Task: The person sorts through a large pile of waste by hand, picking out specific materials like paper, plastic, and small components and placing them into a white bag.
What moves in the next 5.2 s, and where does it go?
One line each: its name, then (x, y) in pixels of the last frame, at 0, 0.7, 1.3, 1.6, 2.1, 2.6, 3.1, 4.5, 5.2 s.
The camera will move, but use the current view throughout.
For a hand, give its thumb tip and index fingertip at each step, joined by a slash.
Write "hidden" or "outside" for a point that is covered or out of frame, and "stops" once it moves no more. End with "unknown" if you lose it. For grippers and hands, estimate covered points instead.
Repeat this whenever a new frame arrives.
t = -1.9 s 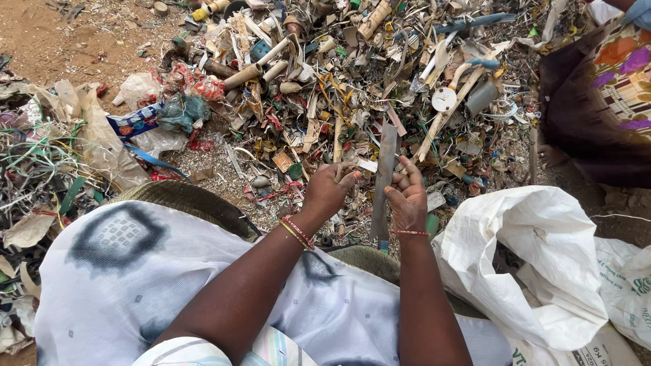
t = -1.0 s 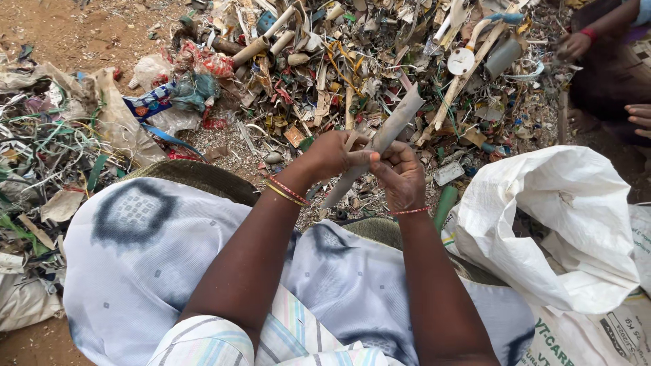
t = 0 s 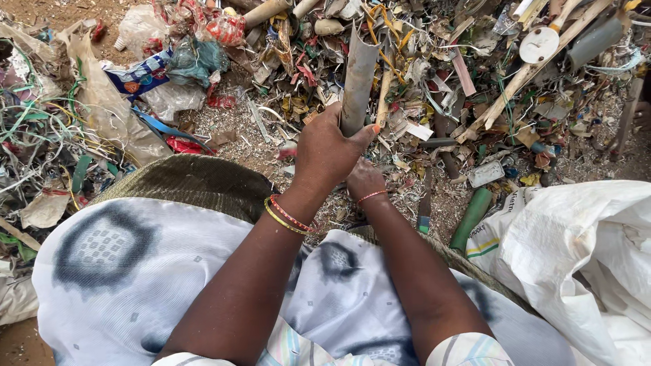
long grey pipe shard: (355, 102) (334, 85) (335, 88) (350, 100) (357, 109) (360, 119) (353, 126) (349, 122) (327, 116)
small cream scrap: hidden hidden hidden hidden hidden hidden (374, 143) (363, 150) (350, 146)
red plastic ribbon: hidden (429, 156) (417, 167) (420, 175) (426, 186) stops
left hand: (376, 129)/(355, 118) (381, 101)/(365, 102) (378, 107)/(363, 110) (389, 126)/(366, 121) (372, 144)/(371, 134) (359, 150)/(367, 143) (364, 127)/(366, 136) (370, 126)/(364, 121) (353, 120)/(344, 116)
right hand: (349, 169)/(347, 164) (295, 155)/(290, 143) (348, 158)/(343, 146) (394, 162)/(392, 162) (380, 168)/(382, 162) (368, 168)/(369, 168) (384, 142)/(383, 135) (380, 117)/(376, 114) (371, 135)/(378, 135)

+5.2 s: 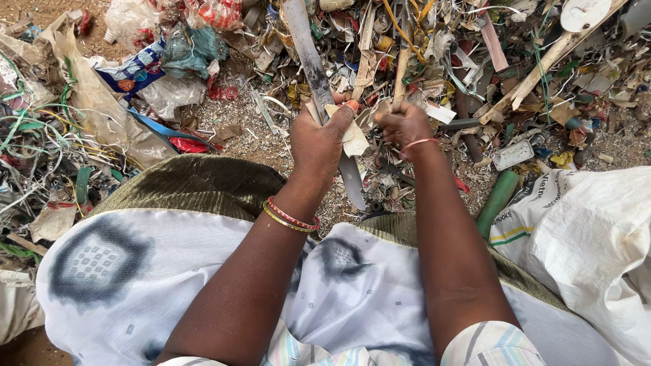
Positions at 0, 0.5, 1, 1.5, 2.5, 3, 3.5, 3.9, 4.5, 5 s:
long grey pipe shard: (323, 104) (354, 115) (299, 97) (309, 100) (319, 107) (302, 99) (322, 105) (326, 109) (314, 109) (319, 110)
small cream scrap: (351, 134) (369, 150) (342, 141) (349, 146) hidden hidden hidden hidden hidden hidden
flat tan shard: hidden (388, 126) (329, 100) (339, 102) hidden hidden hidden hidden hidden hidden
cream and orange flat scraps: hidden hidden hidden hidden (340, 87) (326, 86) (348, 100) (352, 104) (339, 100) (343, 102)
left hand: (352, 107)/(343, 101) (378, 120)/(372, 122) (338, 103)/(322, 92) (346, 108)/(332, 97) (351, 103)/(353, 99) (335, 93)/(329, 88) (354, 109)/(346, 114) (359, 112)/(354, 116) (347, 106)/(342, 107) (353, 108)/(346, 115)
right hand: (378, 117)/(385, 117) (395, 107)/(392, 97) (386, 119)/(390, 108) (366, 155)/(367, 152) (349, 116)/(359, 79) (371, 171)/(363, 161) (393, 124)/(388, 123) (376, 119)/(371, 112) (360, 160)/(363, 143) (422, 152)/(425, 137)

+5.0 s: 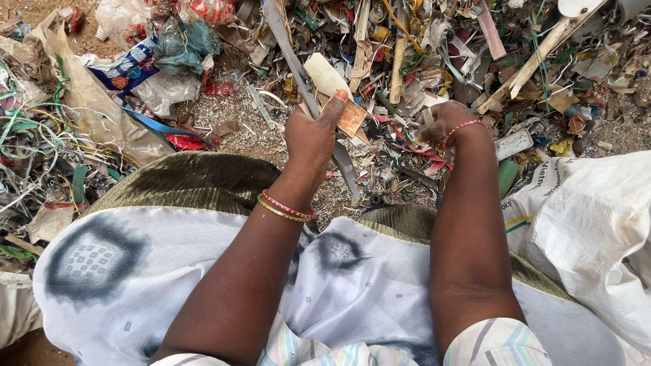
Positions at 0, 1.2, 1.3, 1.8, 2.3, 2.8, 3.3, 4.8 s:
long grey pipe shard: (309, 100) (313, 102) (310, 102) (313, 105) (328, 110) (331, 110) (351, 109) (343, 111)
cream and orange flat scraps: (334, 90) (337, 93) (334, 92) (335, 94) (351, 103) (352, 95) (365, 101) (358, 103)
small brown scrap: hidden hidden hidden (376, 131) (389, 104) (369, 110) (374, 119) (364, 121)
thin cream stick: hidden (372, 157) (279, 154) stops
left hand: (344, 97)/(337, 104) (347, 99)/(340, 105) (345, 99)/(340, 104) (346, 101)/(338, 108) (359, 110)/(351, 110) (361, 104)/(357, 111) (381, 122)/(368, 119) (372, 121)/(362, 120)
right hand: (419, 139)/(422, 124) (388, 162)/(392, 155) (381, 131)/(395, 138) (384, 131)/(386, 132) (414, 105)/(397, 98) (385, 109)/(372, 106) (392, 130)/(382, 113) (422, 121)/(424, 117)

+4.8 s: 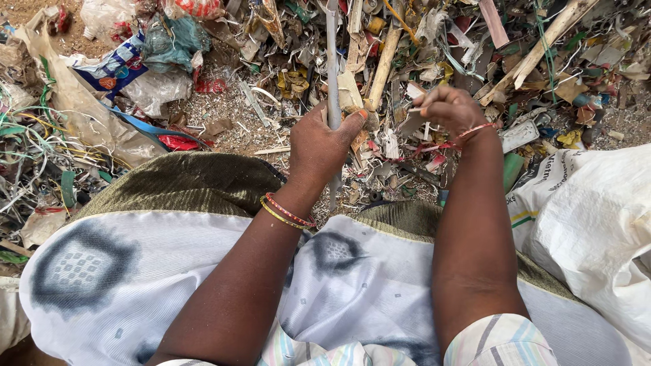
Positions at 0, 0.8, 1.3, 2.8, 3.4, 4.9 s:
long grey pipe shard: (334, 105) (333, 106) (338, 111) (335, 114) (338, 115) (382, 159)
cream and orange flat scraps: (349, 96) (348, 96) (356, 102) (353, 103) (356, 106) (414, 154)
white rectangular plastic piece: (434, 96) (434, 96) (430, 98) (464, 121) (455, 122) hidden
left hand: (363, 114)/(354, 113) (363, 115)/(351, 114) (371, 119)/(359, 124) (366, 122)/(357, 123) (369, 128)/(358, 127) (419, 167)/(408, 162)
right hand: (420, 111)/(422, 107) (399, 149)/(403, 153) (391, 105)/(403, 96) (466, 101)/(468, 93) (459, 100)/(460, 102) (425, 197)/(446, 159)

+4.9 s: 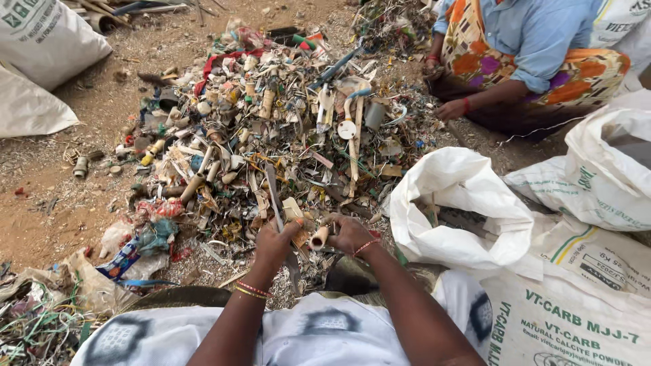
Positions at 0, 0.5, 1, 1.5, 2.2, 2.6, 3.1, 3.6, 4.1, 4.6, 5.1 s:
long grey pipe shard: (281, 226) (329, 216) hidden hidden hidden hidden hidden hidden hidden hidden hidden
white woven sack: (460, 211) (460, 211) (460, 211) (450, 199) (482, 190) (497, 202) (482, 197) (464, 205) stops
narrow grey strip: (348, 242) (348, 242) (348, 242) (348, 242) (348, 242) (348, 242) (348, 242) (348, 242) (348, 242) (334, 228) (317, 212)
cream and orange flat scraps: (295, 217) (342, 203) hidden hidden hidden hidden hidden hidden hidden hidden hidden
red plastic ribbon: (350, 225) (350, 225) (350, 225) (350, 225) (350, 225) (350, 225) (350, 225) (350, 225) (350, 225) (350, 225) (332, 188)
short beige pipe: (320, 237) (366, 242) (485, 185) hidden hidden hidden hidden hidden hidden hidden hidden
left hand: (298, 220)/(298, 223) (345, 207)/(351, 205) (494, 210)/(480, 191) (412, 212)/(403, 192) (457, 194)/(450, 174) (463, 218)/(458, 184) (351, 238)/(334, 220) (345, 337)/(337, 320) (297, 262)/(289, 248) (305, 266)/(296, 253) (299, 268)/(289, 257)
right hand: (321, 239)/(327, 217) (357, 235)/(356, 212) (494, 196)/(511, 178) (481, 204)/(484, 195) (559, 197)/(564, 177) (573, 223)/(582, 204) (536, 206)/(560, 189) (355, 186)/(353, 167) (362, 236)/(357, 232) (353, 246)/(350, 241) (321, 231)/(327, 226)

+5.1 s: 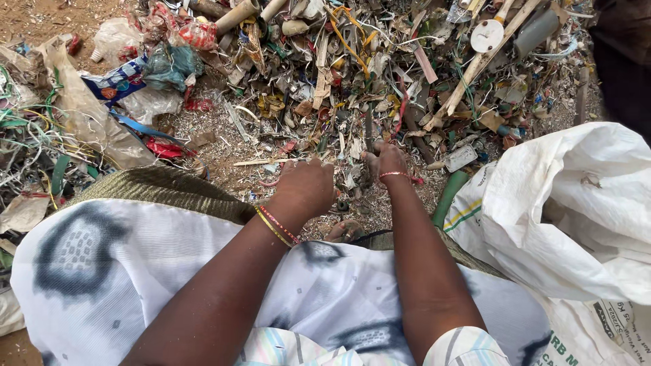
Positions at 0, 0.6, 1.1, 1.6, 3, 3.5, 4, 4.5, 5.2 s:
narrow grey strip: (369, 132) (345, 112) (350, 129) (349, 127) (348, 133) (349, 133) (352, 137) (354, 132) (350, 115)
red plastic ribbon: (401, 112) (390, 130) stops
left hand: (336, 193)/(326, 173) (333, 151)/(326, 140) (320, 165)/(320, 159) (325, 173)/(317, 159) (315, 168)/(316, 158) (317, 168)/(316, 160) (320, 170)/(318, 162) (322, 166)/(322, 156) (332, 157)/(317, 153)
right hand: (361, 156)/(369, 153) (348, 181)/(358, 179) (355, 179)/(365, 180) (334, 183)/(339, 185) (371, 169)/(373, 159) (392, 169)/(382, 157) (348, 169)/(360, 149) (373, 167)/(359, 158) (373, 175)/(369, 161)

